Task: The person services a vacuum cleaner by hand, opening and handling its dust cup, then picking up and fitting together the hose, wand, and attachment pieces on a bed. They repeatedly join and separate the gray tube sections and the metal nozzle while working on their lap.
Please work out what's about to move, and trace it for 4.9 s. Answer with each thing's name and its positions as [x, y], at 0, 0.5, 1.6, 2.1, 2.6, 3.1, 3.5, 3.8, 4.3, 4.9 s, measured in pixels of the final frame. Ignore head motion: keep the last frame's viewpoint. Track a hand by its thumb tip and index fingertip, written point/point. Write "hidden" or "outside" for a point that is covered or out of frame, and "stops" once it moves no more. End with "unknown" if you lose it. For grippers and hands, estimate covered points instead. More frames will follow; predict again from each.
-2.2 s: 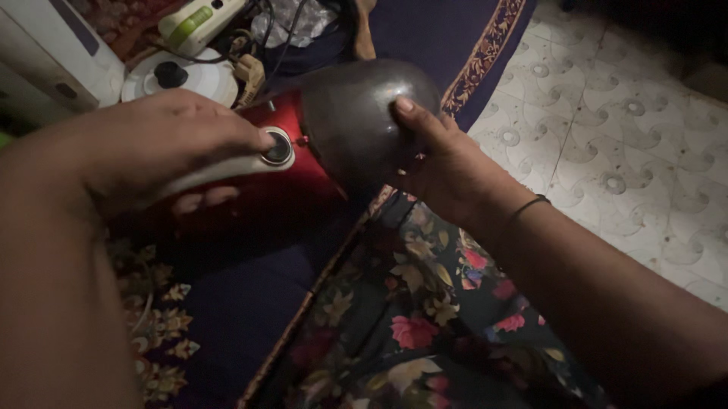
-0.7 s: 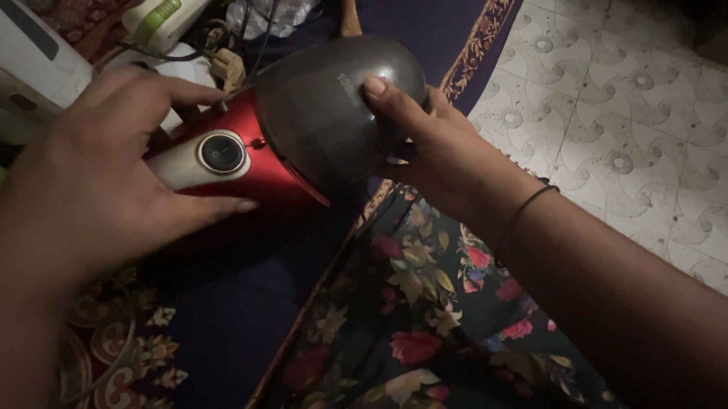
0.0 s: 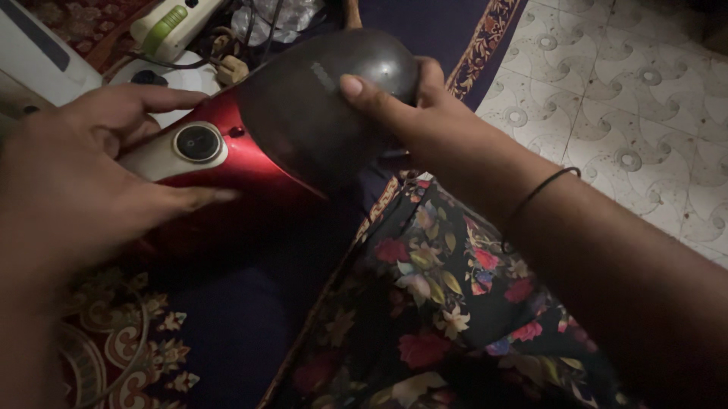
red handheld vacuum cleaner with gray dust cup: [259, 145] [213, 139] [264, 135] [256, 130] [226, 102] [237, 113] [224, 112] [199, 105] [258, 86] [267, 84]
left hand: [223, 192]/[198, 97] [192, 159]/[190, 130] [247, 183]/[227, 76] [257, 214]/[189, 60] [235, 192]/[178, 32] [244, 202]/[183, 31] [239, 207]/[177, 35] [214, 217]/[144, 17] [253, 159]/outside [275, 165]/outside
right hand: [357, 89]/[386, 72] [326, 42]/[300, 16] [328, 128]/[404, 7] [319, 114]/outside [287, 98]/outside [308, 104]/outside [300, 121]/outside [267, 77]/outside [342, 20]/[367, 5] outside/[275, 20]

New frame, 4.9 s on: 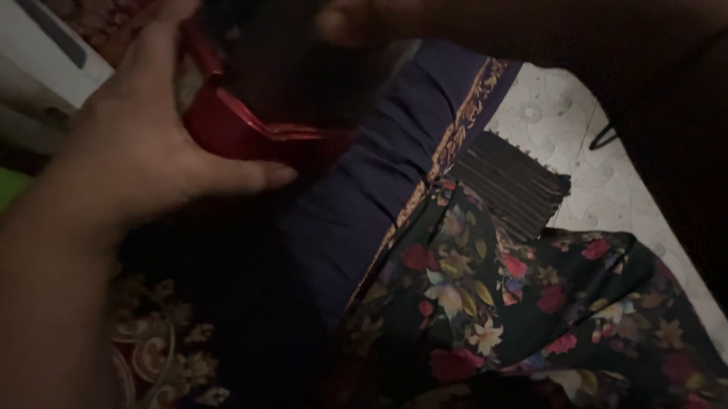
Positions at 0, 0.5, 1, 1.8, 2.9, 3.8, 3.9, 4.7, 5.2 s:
red handheld vacuum cleaner with gray dust cup: [267, 102] [272, 109] [275, 98] [311, 89] [362, 163] [349, 156] [350, 155] [357, 165] [345, 164]
left hand: [276, 181]/outside [274, 188]/outside [277, 179]/outside [331, 186]/outside [246, 126]/[241, 152] [268, 95]/[277, 83] [257, 106]/[269, 93] [365, 226]/[241, 154] [346, 227]/[254, 163]

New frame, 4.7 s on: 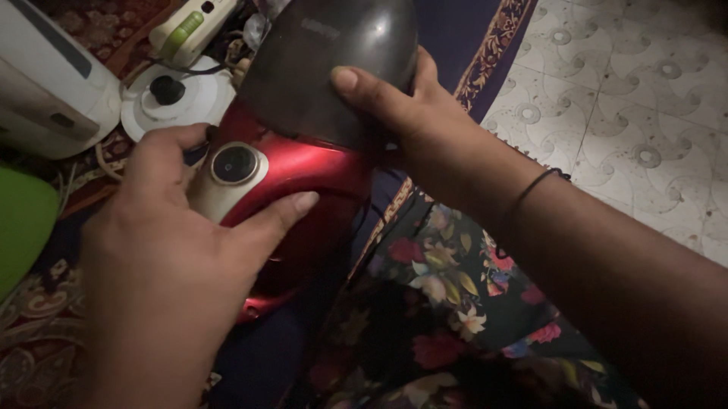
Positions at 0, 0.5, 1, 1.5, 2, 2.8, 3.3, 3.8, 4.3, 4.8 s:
red handheld vacuum cleaner with gray dust cup: [298, 157] [289, 156] [304, 151] [328, 142] [272, 141] [199, 93] [171, 127] [169, 141] [181, 136] [181, 136]
left hand: [298, 203]/[197, 147] [279, 203]/[204, 153] [309, 195]/[223, 135] [329, 167]/[265, 89] [198, 160]/[126, 76] [81, 156]/[94, 127] [61, 172]/[16, 145] [64, 180]/outside [414, 114]/[411, 86] [466, 39]/[444, 10]
right hand: [346, 79]/[381, 38] [306, 108]/[390, 20] [363, 63]/[378, 50] [427, 27]/[400, 42] [399, 57]/[393, 60] [371, 77]/[379, 51] [356, 95]/[387, 67] [336, 75]/[330, 25] [397, 165]/[370, 103] [432, 101]/[425, 52]

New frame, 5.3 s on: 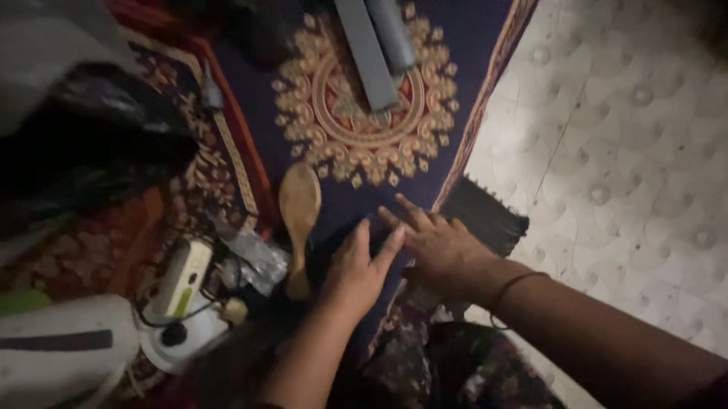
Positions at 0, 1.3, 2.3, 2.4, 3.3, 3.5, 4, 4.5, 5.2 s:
gray tube with flared metal nozzle: [387, 23] [360, 44] [395, 112] [415, 104] [490, 137] [492, 125] [458, 125] [511, 144] [221, 272]
plain gray extension tube: [364, 45] [349, 84] outside outside [148, 324] [145, 346] outside [85, 241] [117, 255]
left hand: [394, 236]/[365, 213] [375, 132]/[371, 133] [78, 134]/[70, 132] [83, 140]/[88, 141] [172, 315]/[186, 277] [169, 341]/[188, 308] [231, 336]/[254, 299] outside [23, 202]/[62, 172]
right hand: [407, 276]/[380, 211] [386, 106]/[384, 87] [339, 113]/[325, 118] [348, 103]/[336, 110] [385, 146]/[373, 130] [391, 148]/[367, 116] [359, 169]/[341, 142] [370, 169]/[356, 115] [297, 281]/[282, 235]

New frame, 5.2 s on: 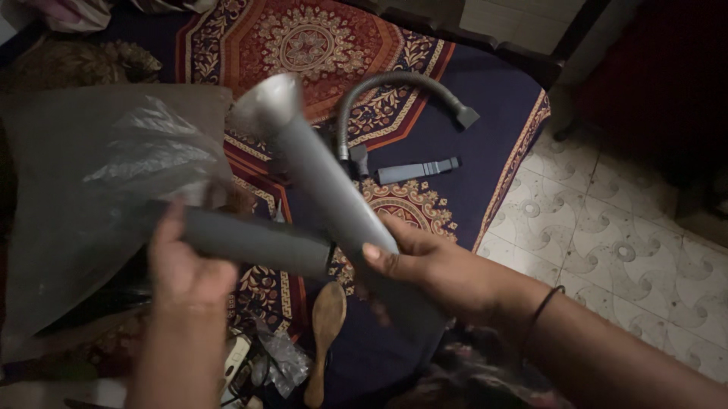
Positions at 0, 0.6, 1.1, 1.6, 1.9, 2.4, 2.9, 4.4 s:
gray tube with flared metal nozzle: [341, 210] [311, 243] [317, 235] [314, 243] [350, 263] [367, 268] [391, 316] [528, 371]
plain gray extension tube: [233, 236] [205, 217] [217, 204] [213, 200] [239, 193] [266, 215] [358, 274] [392, 246]
left hand: [173, 202]/[203, 189] [170, 182]/[221, 161] [187, 155]/[235, 143] [188, 157]/[248, 148] [273, 191]/[274, 164] [287, 210]/[327, 206] [370, 282]/[374, 278] outside
right hand: [368, 247]/[348, 238] [342, 258]/[339, 284] [328, 267]/[340, 283] [326, 269]/[344, 306] [340, 264]/[345, 244] [351, 284]/[328, 252] [390, 333]/[389, 311] [509, 407]/[498, 395]

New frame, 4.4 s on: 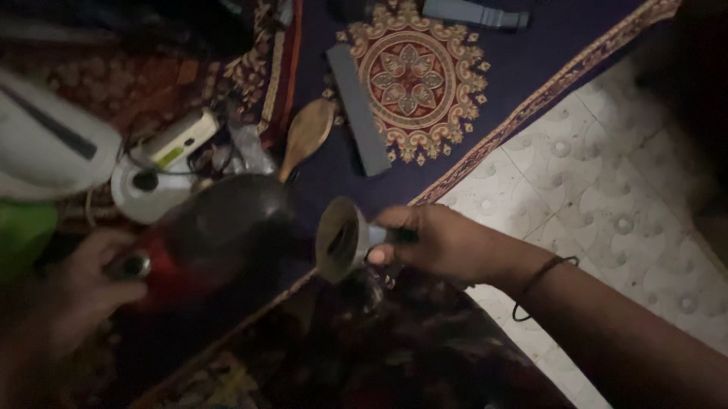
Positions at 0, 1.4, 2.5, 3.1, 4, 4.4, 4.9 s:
red handheld vacuum cleaner with gray dust cup: [193, 250] [235, 220] [187, 198] [178, 195] [171, 194] [191, 191] [192, 196]
gray tube with flared metal nozzle: [404, 239] [408, 210] [374, 199] [333, 185] [374, 142] [379, 129] [356, 161]
left hand: [146, 288]/[138, 249] [170, 234]/[182, 203] [253, 233]/[261, 166] [222, 230]/[207, 142] [257, 231]/[240, 140] [270, 218]/[248, 136] [270, 222]/[246, 131]
right hand: [367, 257]/[368, 250] [335, 219]/[351, 211] [295, 208]/[305, 201] [280, 189]/[288, 181] [249, 175]/[260, 165] [287, 185]/[280, 158] [311, 186]/[304, 163]

